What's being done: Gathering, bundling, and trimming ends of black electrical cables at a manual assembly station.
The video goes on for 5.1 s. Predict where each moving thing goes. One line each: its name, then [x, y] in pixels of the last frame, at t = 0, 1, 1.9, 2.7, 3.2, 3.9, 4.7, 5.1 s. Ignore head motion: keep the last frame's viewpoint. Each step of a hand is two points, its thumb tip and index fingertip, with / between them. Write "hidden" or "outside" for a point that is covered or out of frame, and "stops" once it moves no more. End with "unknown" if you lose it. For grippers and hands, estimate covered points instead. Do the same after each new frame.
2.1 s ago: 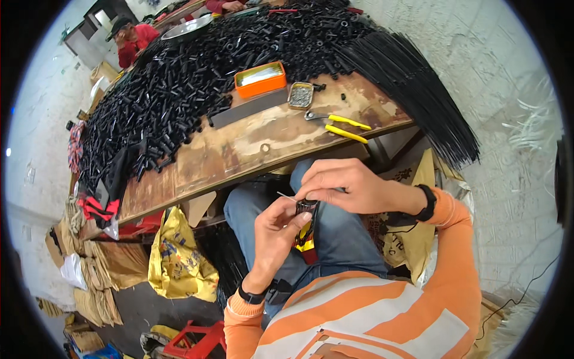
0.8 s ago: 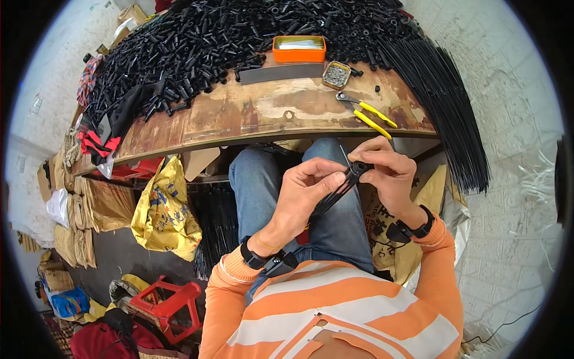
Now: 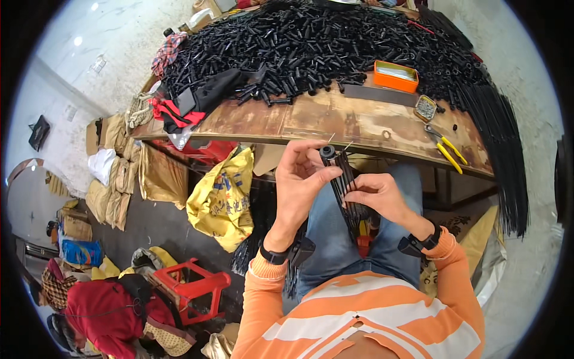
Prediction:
yellow-handled cutting pliers: [445, 146] [445, 146] [420, 173] [411, 183] [404, 187] [415, 192] [438, 185] [423, 197]
black rib bundle with plastic hub: [345, 188] [365, 160] [377, 168] [375, 192] [371, 191] [382, 192] [397, 186] [396, 188]
left hand: [338, 170]/[321, 143] [365, 138]/[364, 124] [384, 162]/[378, 165] [387, 192]/[392, 167] [383, 195]/[388, 168] [394, 200]/[401, 172] [405, 187]/[412, 169] [413, 193]/[405, 164]
right hand: [349, 196]/[347, 194] [360, 164]/[361, 163] [417, 176]/[410, 171] [419, 186]/[403, 158] [412, 191]/[402, 164] [426, 209]/[426, 184] [442, 203]/[447, 182] [432, 220]/[427, 201]

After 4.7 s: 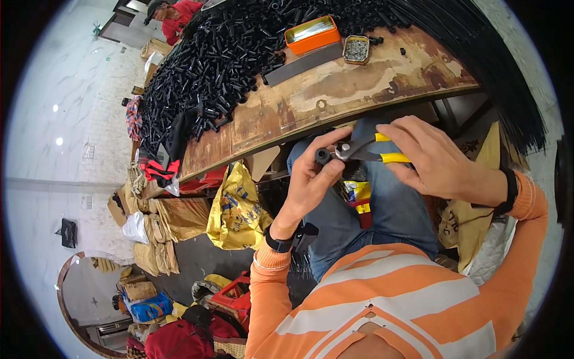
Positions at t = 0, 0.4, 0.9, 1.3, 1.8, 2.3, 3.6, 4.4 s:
yellow-handled cutting pliers: [371, 150] [358, 169] [344, 164] [336, 176] [355, 137] [340, 51] [330, 104] [337, 169]
black rib bundle with plastic hub: [330, 167] [320, 175] [317, 175] [319, 180] [298, 170] [310, 138] [314, 163] [324, 171]
left hand: [339, 165]/[344, 139] [331, 179]/[335, 137] [317, 163]/[326, 152] [326, 170]/[324, 162] [301, 167]/[307, 141] [306, 134]/[324, 118] [299, 146]/[322, 121] [319, 165]/[342, 143]
right hand: [395, 164]/[387, 139] [388, 190]/[378, 167] [367, 174]/[366, 163] [376, 182]/[382, 180] [377, 155]/[373, 144] [360, 55]/[357, 50] [342, 126]/[343, 126] [347, 169]/[346, 152]

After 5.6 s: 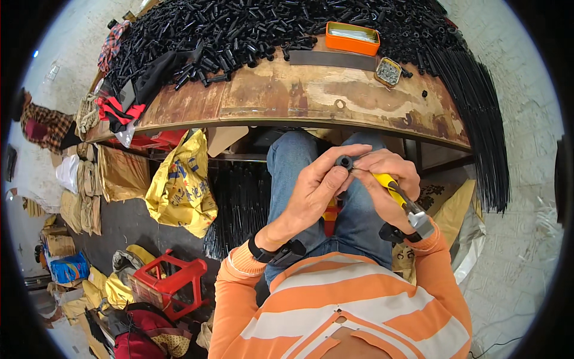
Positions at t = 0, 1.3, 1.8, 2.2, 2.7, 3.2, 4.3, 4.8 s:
yellow-handled cutting pliers: [398, 196] [384, 189] [387, 202] [375, 208] [366, 184] [440, 135] [430, 122] [430, 122]
black rib bundle with plastic hub: [343, 171] [338, 170] [343, 183] [312, 202] [180, 211] [271, 180] hidden hidden
left hand: [344, 169]/[361, 150] [339, 165]/[348, 168] [348, 184]/[356, 181] [303, 200]/[319, 176] [160, 216]/[186, 201] [269, 177]/[271, 162] [400, 234]/[401, 224] [383, 232]/[388, 219]
right hand: [353, 176]/[371, 166] [380, 199]/[376, 203] [393, 218]/[385, 208] [377, 213]/[368, 190] [358, 177]/[346, 180] [437, 132]/[432, 129] [470, 116]/[473, 109] [491, 104]/[491, 105]

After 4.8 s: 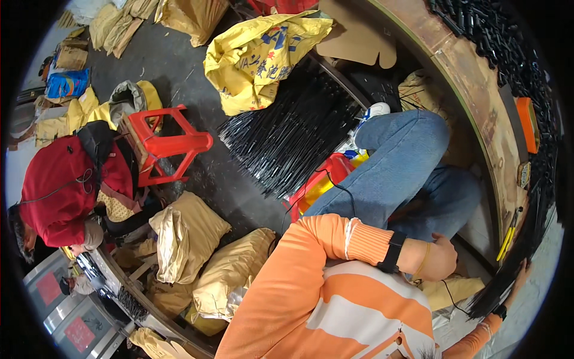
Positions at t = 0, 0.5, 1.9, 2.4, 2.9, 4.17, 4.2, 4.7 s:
bundle of thin black ribs: hidden hidden [525, 240] [532, 228] [533, 205] [502, 185] [505, 179] [520, 159]
left hand: [428, 275]/[435, 267] [425, 274]/[436, 267] [521, 255]/[521, 247] [531, 237]/[529, 230] [533, 216]/[531, 210] [519, 145]/[511, 171] [523, 136]/[515, 159] [525, 187]/[532, 178]

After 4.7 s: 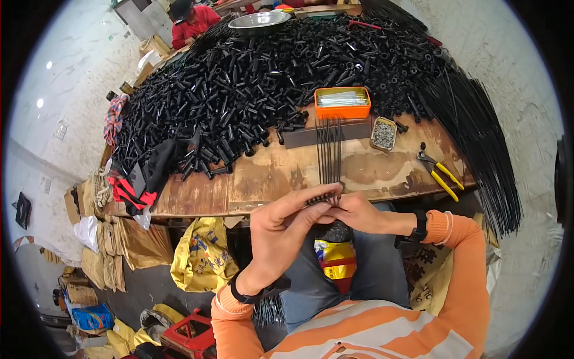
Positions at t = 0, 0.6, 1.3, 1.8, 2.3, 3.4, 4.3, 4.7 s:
bundle of thin black ribs: [329, 175] [337, 180] [342, 174] [332, 188] [335, 194] [334, 192] [330, 180] [335, 174]
thin silver wire: hidden hidden hidden [345, 131] [345, 170] [345, 180] [315, 179] [339, 212]
left hand: [323, 213]/[327, 191] [344, 222]/[350, 207] [346, 200]/[348, 176] [334, 189]/[335, 164] [330, 181]/[335, 162] [331, 186]/[337, 168] [337, 213]/[341, 178] [343, 216]/[354, 178]
right hand: [326, 214]/[317, 205] [340, 101]/[340, 99] [344, 93]/[344, 93] [368, 138]/[353, 125] [386, 185]/[351, 172] [380, 187]/[367, 170] [362, 105]/[356, 94] [340, 97]/[342, 97]

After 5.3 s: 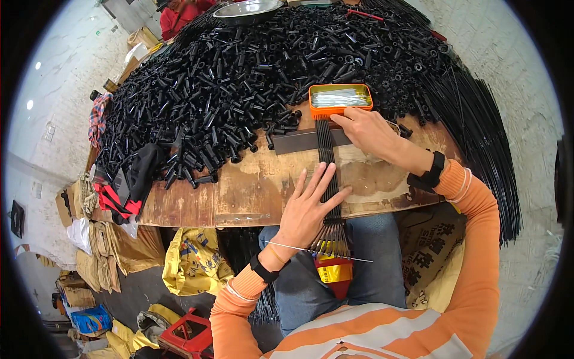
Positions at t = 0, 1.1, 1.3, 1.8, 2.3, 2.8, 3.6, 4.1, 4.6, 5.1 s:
bundle of thin black ribs: [329, 193] [330, 192] [330, 192] [330, 190] [331, 186] [333, 227] hidden hidden [332, 231] [333, 201]
thin silver wire: [320, 251] [322, 246] [323, 245] [324, 241] [327, 236] [332, 334] hidden hidden [326, 336] hidden
thin silver wire: hidden hidden hidden hidden hidden [326, 89] [326, 130] [323, 129] [318, 129] [320, 134]
left hand: [334, 212]/[349, 186] [329, 211]/[351, 185] [333, 212]/[352, 184] [345, 219]/[351, 184] [324, 210]/[353, 184] [316, 224]/[351, 199] unknown
right hand: [347, 127]/[339, 119] [344, 127]/[333, 116] [347, 126]/[336, 115] [336, 123]/[330, 116] [345, 116]/[339, 113] [340, 95]/[337, 91] [355, 128]/[340, 122] [350, 126]/[338, 122] [334, 124]/[326, 118] [343, 254]/[325, 244]

